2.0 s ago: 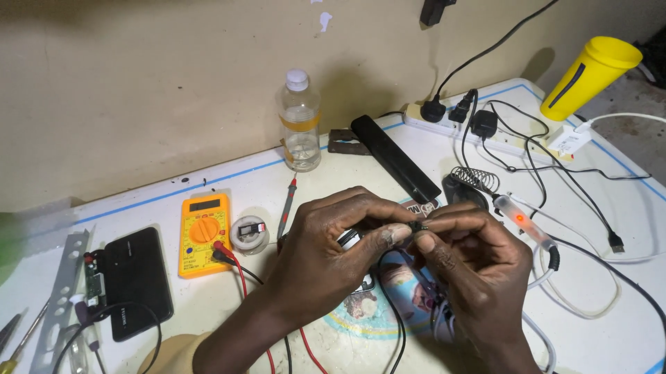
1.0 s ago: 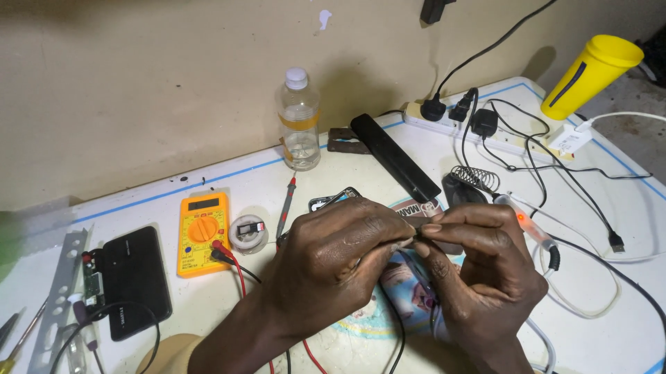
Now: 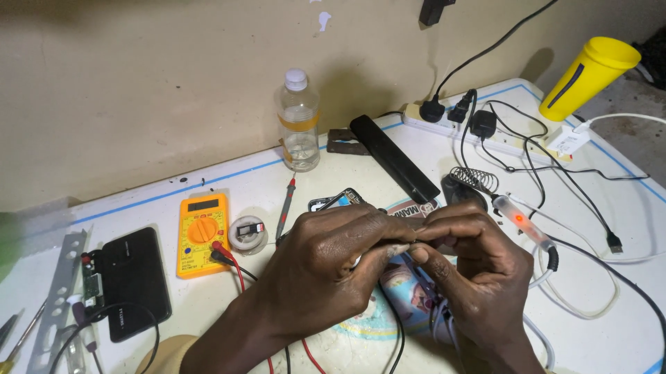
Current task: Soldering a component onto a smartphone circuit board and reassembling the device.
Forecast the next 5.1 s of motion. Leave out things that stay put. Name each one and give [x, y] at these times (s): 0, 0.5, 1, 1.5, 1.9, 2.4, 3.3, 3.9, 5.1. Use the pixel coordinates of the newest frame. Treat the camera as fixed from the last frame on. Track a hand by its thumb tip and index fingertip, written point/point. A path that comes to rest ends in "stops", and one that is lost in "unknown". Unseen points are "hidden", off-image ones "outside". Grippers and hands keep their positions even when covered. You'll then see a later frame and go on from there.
small green circuit board: hidden hidden [407, 243] [402, 238] [399, 235] [389, 237] [396, 231] [394, 234] [371, 207]
left hand: [394, 243]/[422, 229] [403, 234]/[415, 230] [394, 241]/[411, 235] [408, 264]/[407, 267] [391, 234]/[392, 233] [391, 226]/[392, 231] [396, 230]/[404, 225] [396, 226]/[400, 214] [367, 201]/[371, 185]
right hand: [417, 248]/[425, 239] [410, 248]/[415, 236] [406, 253]/[408, 249] [400, 262]/[409, 265] [398, 250]/[404, 244] [395, 257]/[396, 240] [403, 249]/[402, 244] [397, 245]/[399, 243] [385, 261]/[375, 265]

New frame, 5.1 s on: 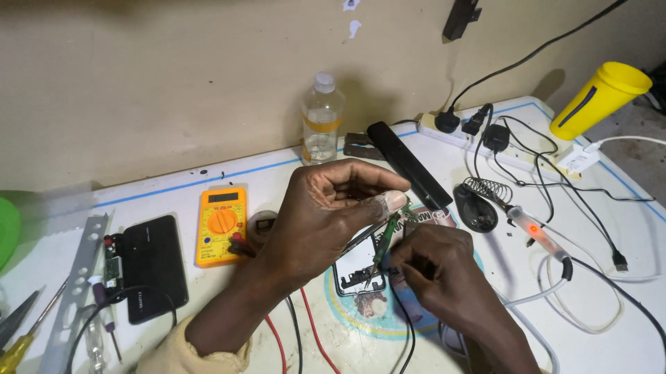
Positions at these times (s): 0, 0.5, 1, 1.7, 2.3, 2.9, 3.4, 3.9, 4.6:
small green circuit board: [404, 207] [392, 200] [400, 190] [409, 197] [426, 217] [427, 221] [422, 225] stops
left hand: [401, 201]/[405, 186] [387, 194]/[396, 174] [389, 192]/[397, 174] [396, 203]/[408, 181] [408, 222]/[423, 206] [425, 222]/[427, 216] [419, 218]/[421, 217] [424, 221]/[424, 219] [426, 227]/[430, 220]
right hand: [403, 263]/[393, 266] [413, 272]/[388, 259] [360, 256]/[362, 261] [362, 253]/[367, 253] [439, 223]/[435, 232] [433, 229]/[425, 236] [431, 236]/[425, 229] [426, 237]/[421, 233] [432, 239]/[427, 238]

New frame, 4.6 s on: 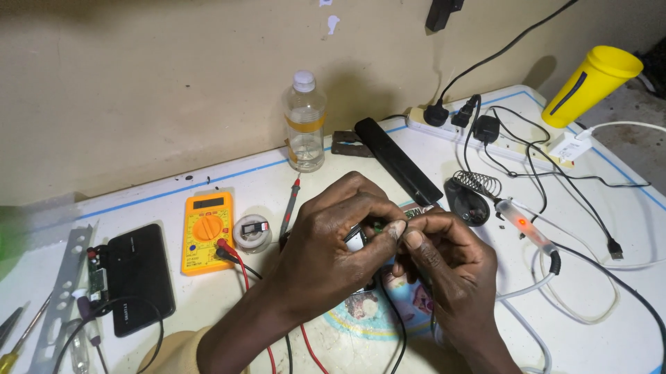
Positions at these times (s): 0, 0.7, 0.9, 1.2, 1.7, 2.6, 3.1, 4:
left hand: [401, 225]/[405, 218] [402, 222]/[405, 224] [402, 222]/[406, 223] [406, 228]/[407, 223] [407, 236]/[413, 224] [405, 232]/[402, 215] [403, 229]/[404, 206] [387, 224]/[406, 210]
right hand: [412, 237]/[409, 235] [420, 234]/[411, 239] [418, 239]/[412, 237] [422, 236]/[419, 238] [424, 233]/[420, 238] [425, 227]/[425, 234] [425, 225]/[429, 234] [434, 230]/[432, 235]

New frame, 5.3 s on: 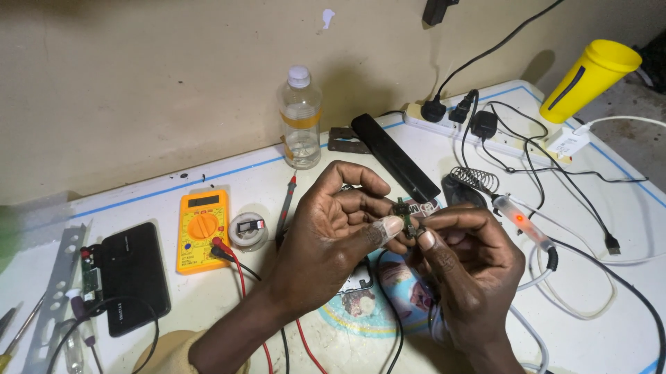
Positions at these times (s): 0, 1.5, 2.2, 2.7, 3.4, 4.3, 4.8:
small green circuit board: [406, 218] [419, 227] stops
left hand: [397, 226]/[382, 194] [410, 231]/[417, 212] [407, 228]/[412, 209] [406, 228]/[411, 206] [403, 228]/[418, 203] [402, 224]/[412, 210] [400, 225]/[405, 211]

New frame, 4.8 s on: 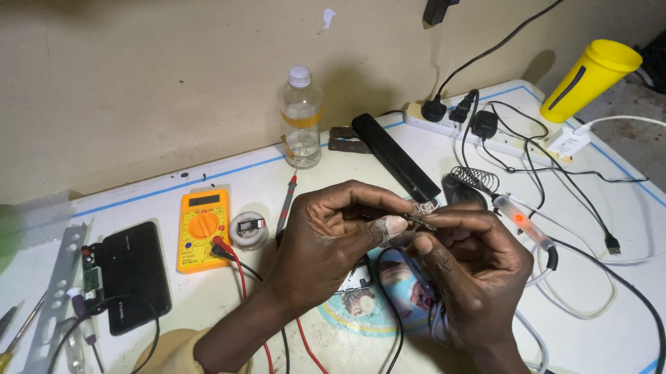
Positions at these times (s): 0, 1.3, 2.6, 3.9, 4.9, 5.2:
small green circuit board: [417, 220] [399, 236] [409, 214] [403, 212] [398, 211] [405, 205]
opened smartphone with exposed battery: hidden hidden [342, 215] [355, 276] [353, 276] [360, 268]
left hand: [401, 223]/[405, 209] [395, 230]/[389, 188] [348, 237]/[335, 186] [386, 244]/[394, 219] [383, 218]/[383, 221] [376, 225]/[375, 205]
right hand: [419, 241]/[431, 224] [408, 250]/[404, 217] [419, 228]/[429, 196] [405, 223]/[425, 198] [415, 220]/[419, 214] [426, 214]/[432, 210]

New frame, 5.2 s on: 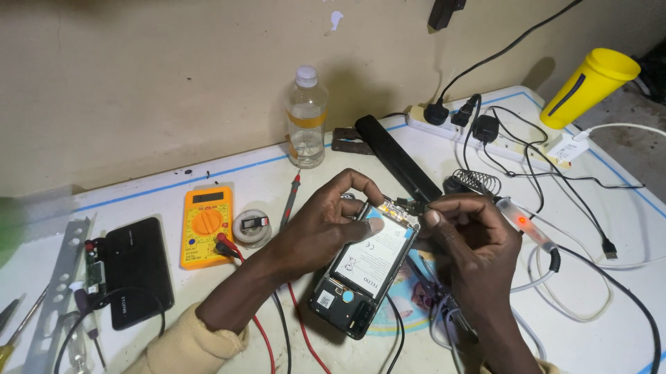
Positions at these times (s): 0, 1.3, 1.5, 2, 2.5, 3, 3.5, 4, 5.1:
small green circuit board: [410, 207] [405, 208] [413, 205] [420, 202] [427, 198] [415, 212] [415, 215] [411, 216] [407, 218]
left hand: [382, 226]/[381, 207] [388, 226]/[390, 192] [385, 225]/[388, 189] [383, 220]/[396, 199] [386, 221]/[406, 203] [387, 222]/[404, 209] [387, 222]/[403, 209] [388, 225]/[403, 202] [392, 228]/[401, 192]
right hand: [431, 216]/[436, 212] [425, 219]/[433, 213] [431, 216]/[438, 210] [438, 214]/[446, 209] [443, 211]/[450, 207] [431, 221]/[437, 217] [435, 223]/[436, 215] [429, 225]/[439, 230] [425, 226]/[431, 221]

